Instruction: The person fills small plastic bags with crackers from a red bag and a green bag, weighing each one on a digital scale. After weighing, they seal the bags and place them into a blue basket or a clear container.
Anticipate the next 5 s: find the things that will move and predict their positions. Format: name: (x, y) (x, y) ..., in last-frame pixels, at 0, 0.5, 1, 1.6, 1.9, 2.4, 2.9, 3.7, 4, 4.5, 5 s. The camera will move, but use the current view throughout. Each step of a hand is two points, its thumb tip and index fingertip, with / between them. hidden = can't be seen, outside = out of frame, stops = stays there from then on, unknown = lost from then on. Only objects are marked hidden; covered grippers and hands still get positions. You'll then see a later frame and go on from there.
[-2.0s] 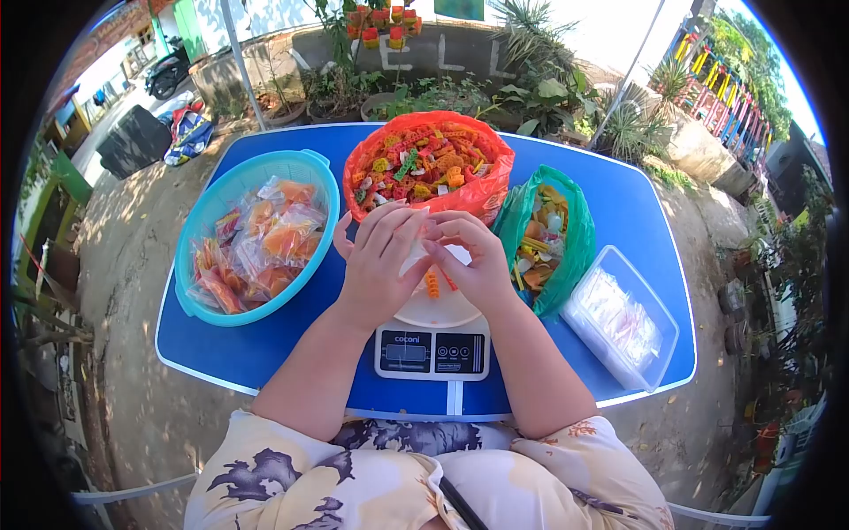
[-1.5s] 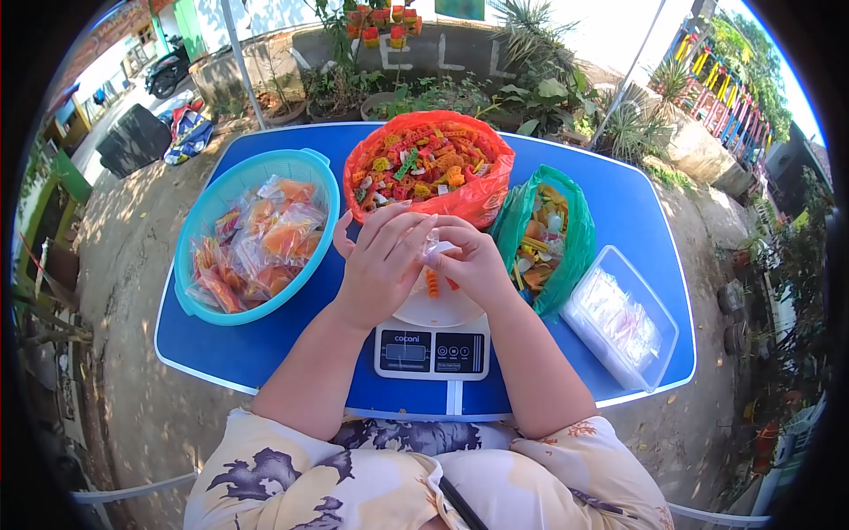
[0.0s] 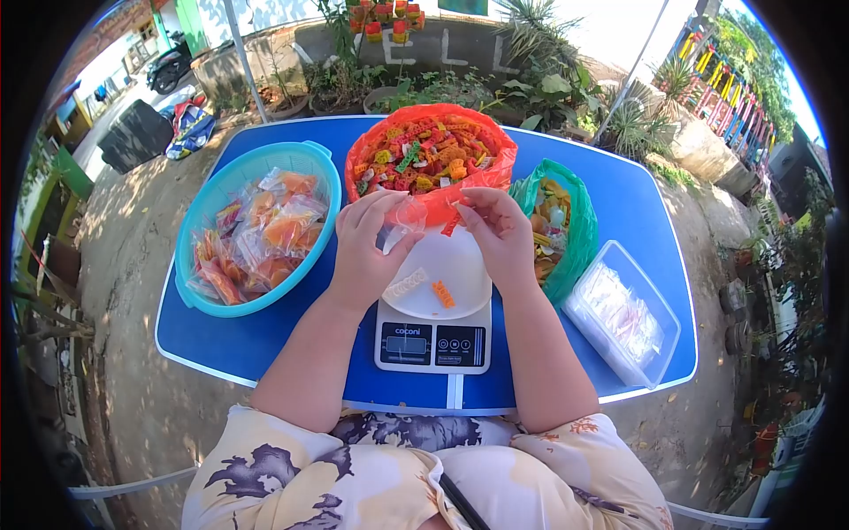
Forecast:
small clear zip bag: (405, 221) (405, 225) (393, 216) (393, 215) (398, 216) (402, 226) (415, 226) (432, 205) (429, 209) (409, 189) (412, 202)
red ridged cracker: (450, 227) (434, 206) (401, 211) (400, 210) (403, 212) hidden hidden hidden hidden (390, 201) (405, 206)
white ridged cracker: (409, 282) (409, 282) (409, 282) (425, 224) (448, 202) (428, 216) (411, 230) (438, 219) (432, 223) (409, 204) (410, 216)
orange ridged cracker: (443, 294) (443, 294) (443, 294) (443, 294) (443, 294) (443, 294) (443, 294) (443, 294) (443, 294) (443, 293) (472, 200)
left hand: (419, 240)/(403, 196) (426, 245)/(410, 200) (405, 228)/(392, 186) (406, 226)/(392, 186) (408, 228)/(395, 188) (425, 242)/(410, 198) (424, 241)/(414, 199) (417, 228)/(418, 218) (414, 224)/(413, 214) (388, 206)/(389, 197) (388, 204)/(395, 206)
right hand: (462, 211)/(462, 192) (456, 216)/(461, 202) (426, 259)/(414, 245) (437, 235)/(442, 224) (471, 203)/(467, 190) (452, 214)/(458, 207) (422, 232)/(428, 219) (468, 203)/(456, 193) (449, 214)/(450, 211) (435, 292)/(458, 279) (489, 193)/(489, 192)

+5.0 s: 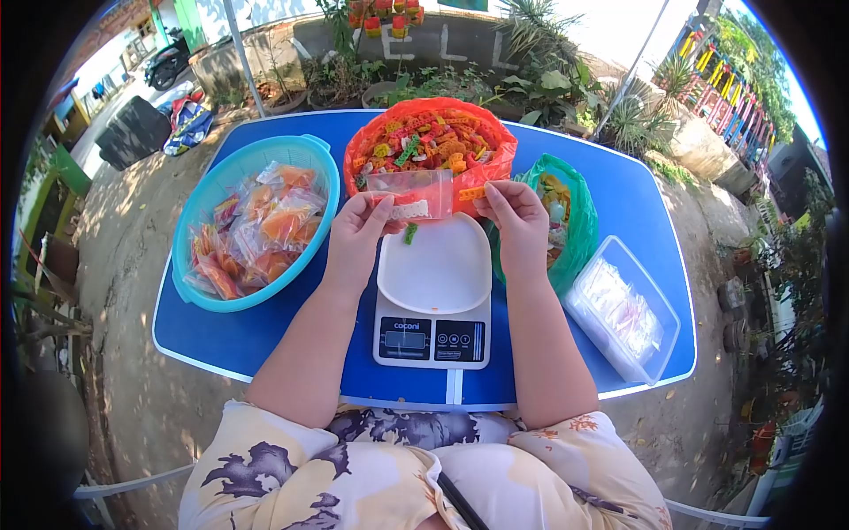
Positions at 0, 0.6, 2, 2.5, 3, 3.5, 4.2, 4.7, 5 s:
small clear zip bag: (411, 195) (433, 205) (395, 188) (403, 192) (417, 201) (427, 206) (428, 208) (427, 214) (421, 213)
white ridged cracker: (410, 209) (433, 219) (395, 205) (401, 208) (414, 216) (421, 222) (420, 222) (414, 228) (416, 230)
orange ridged cracker: (472, 193) (460, 197) (381, 187) (389, 190) (403, 199) (412, 203) (414, 204) (413, 211) (405, 212)
green ridged cracker: (410, 233) hidden hidden (447, 235) (457, 194) (450, 194) (445, 203) (433, 211) (413, 215)
left hand: (387, 197)/(394, 199) (413, 213)/(416, 209) (369, 193)/(380, 193) (377, 194)/(386, 193) (394, 200)/(403, 198) (403, 207)/(412, 203) (395, 202)/(410, 203) (401, 207)/(413, 202) (413, 217)/(416, 205)
right hand: (489, 187)/(489, 185) (473, 196)/(474, 195) (430, 251)/(419, 240) (449, 224)/(443, 209) (474, 196)/(472, 187) (465, 200)/(466, 190) (462, 207)/(461, 198) (448, 217)/(452, 212) (435, 227)/(438, 218)

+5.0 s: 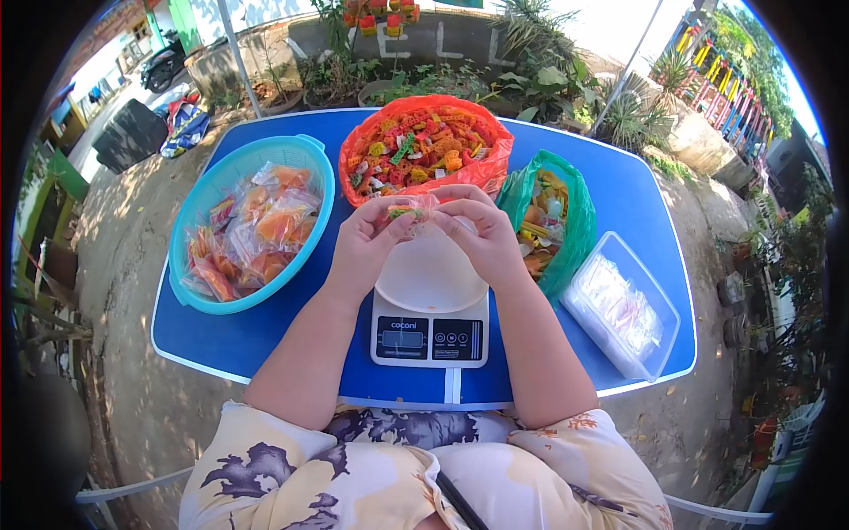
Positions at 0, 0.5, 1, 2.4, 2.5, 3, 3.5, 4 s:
small clear zip bag: (417, 212) (421, 214) (419, 213) (415, 247) stops
green ridged cracker: (407, 213) (412, 210) (398, 216) (405, 254) stops
right hand: (430, 225)/(433, 216) (442, 207)/(451, 204) (427, 220)/(435, 215) (427, 175)/(423, 166) (428, 171)/(424, 164) (422, 183)/(410, 175) (408, 185)/(393, 174) (391, 184)/(388, 165)

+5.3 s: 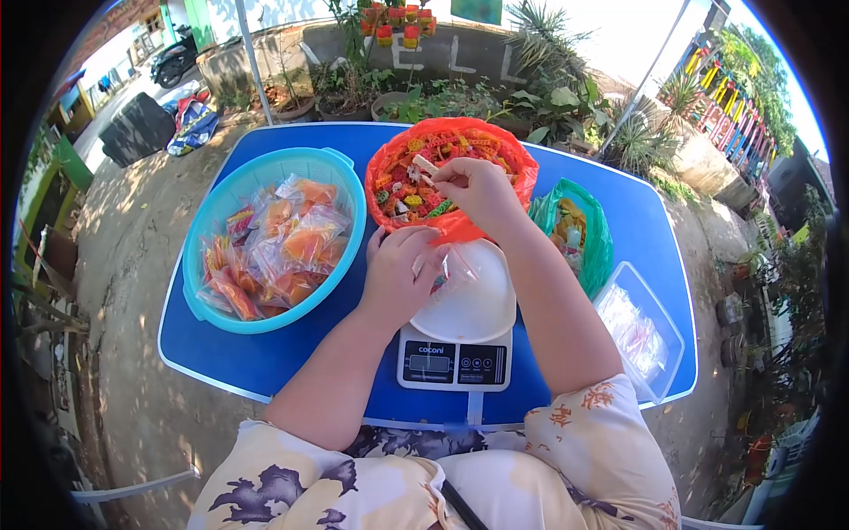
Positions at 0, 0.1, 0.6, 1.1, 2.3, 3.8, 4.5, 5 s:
small clear zip bag: (448, 269) (448, 269) (453, 268) (448, 255) (459, 247) (468, 281) (461, 288) (464, 314)
orange ridged cracker: hidden hidden hidden hidden hidden (459, 296) (451, 295) (452, 325)
green ridged cracker: (438, 281) (431, 281) (437, 275) (432, 261) hidden (467, 297) (461, 294) hidden
long white cracker: (426, 166) (443, 177) (497, 243) (485, 243) (466, 259) hidden hidden hidden
left hand: (446, 251)/(435, 236) (461, 270)/(446, 236) (460, 292)/(445, 252) (454, 273)/(445, 241) (463, 263)/(455, 244) (410, 225)/(420, 216) stops
right hand: (439, 190)/(439, 184) (459, 199)/(456, 191) (514, 233)/(515, 220) (505, 233)/(508, 231) (482, 243)/(481, 228) (477, 287)/(478, 269) (493, 284)/(468, 275) (490, 247)/(490, 235)

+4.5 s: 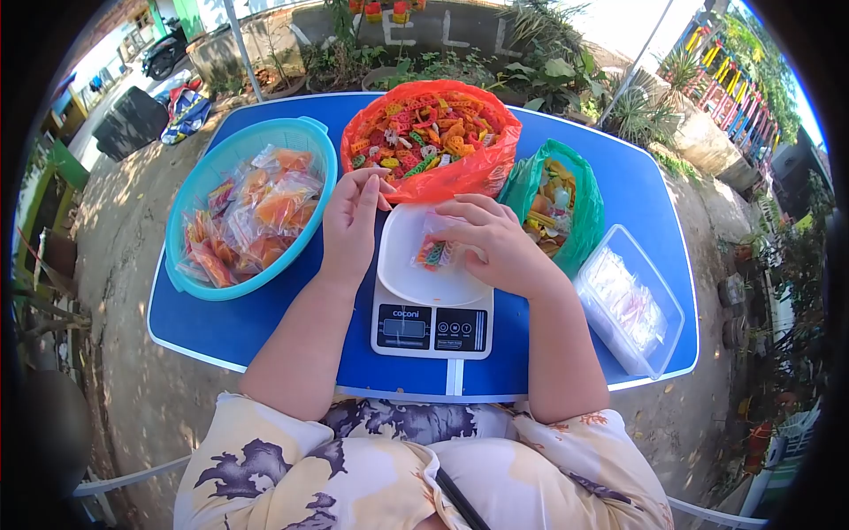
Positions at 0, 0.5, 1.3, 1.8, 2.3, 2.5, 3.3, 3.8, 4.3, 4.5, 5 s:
small clear zip bag: (435, 246) (440, 275) (428, 240) (428, 239) (427, 239) (427, 238) (431, 214) (432, 186) (467, 83) (284, 192) hidden
red ridged cracker: hidden (431, 275) (423, 235) (423, 236) (423, 236) (423, 236) hidden hidden hidden hidden hidden
orange ridged cracker: (424, 254) (427, 287) (428, 247) (428, 248) (427, 248) (427, 248) hidden hidden hidden hidden hidden
green ridged cracker: (435, 253) hidden hidden hidden hidden hidden hidden (432, 176) (469, 71) hidden hidden
left hand: (375, 181)/(386, 173) (373, 180)/(388, 173) (375, 182)/(392, 182) (379, 184)/(396, 186) (381, 185)/(398, 187) (382, 185)/(398, 187) (381, 187)/(383, 170) (318, 239)/(304, 209) (301, 237)/(278, 187) (279, 225)/(255, 179) (397, 234)/(383, 172)
right hand: (470, 243)/(441, 233) (465, 203)/(466, 191) (446, 241)/(439, 230) (445, 243)/(437, 234) (444, 243)/(436, 234) (442, 242)/(435, 235) (450, 227)/(443, 195) (453, 180)/(439, 172) (453, 110)/(467, 66) (317, 216)/(312, 162) (437, 202)/(427, 179)

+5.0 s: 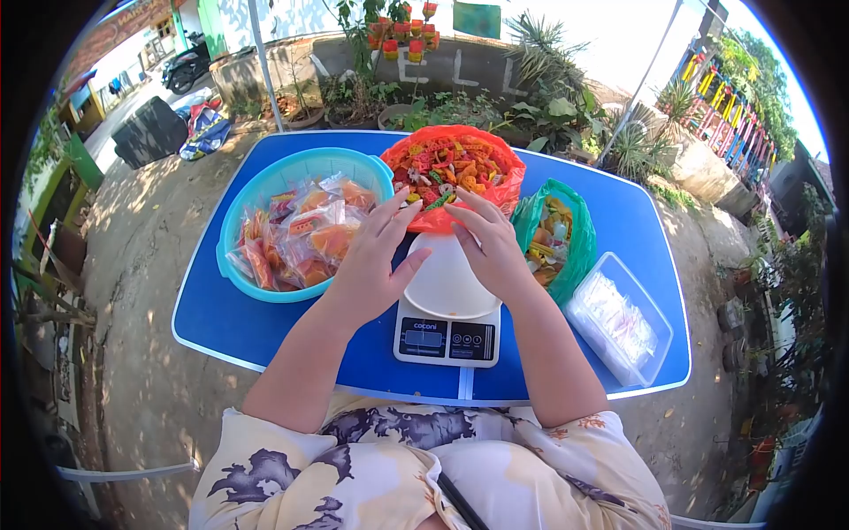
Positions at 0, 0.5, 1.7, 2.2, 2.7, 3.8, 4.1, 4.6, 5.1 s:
pale green round cracker: hidden hidden (506, 226) (451, 240) (426, 291) stops
yellow flat cracker: hidden hidden (499, 234) (459, 248) (546, 214) hidden hidden hidden hidden
small pale orange cracker: hidden hidden hidden hidden hidden hidden hidden (533, 250) (478, 272)
left hand: (426, 252)/(417, 202) (462, 248)/(445, 210) (451, 252)/(447, 220) (439, 241)/(441, 233) (443, 241)/(446, 230) (447, 250)/(452, 239) stops
right hand: (457, 229)/(448, 210) (537, 259)/(537, 251) (506, 231)/(500, 222) (462, 256)/(453, 240) (549, 221)/(547, 205) (536, 268)/(537, 262) (538, 273)/(536, 264) (538, 244)/(535, 243) (519, 236)/(514, 228)

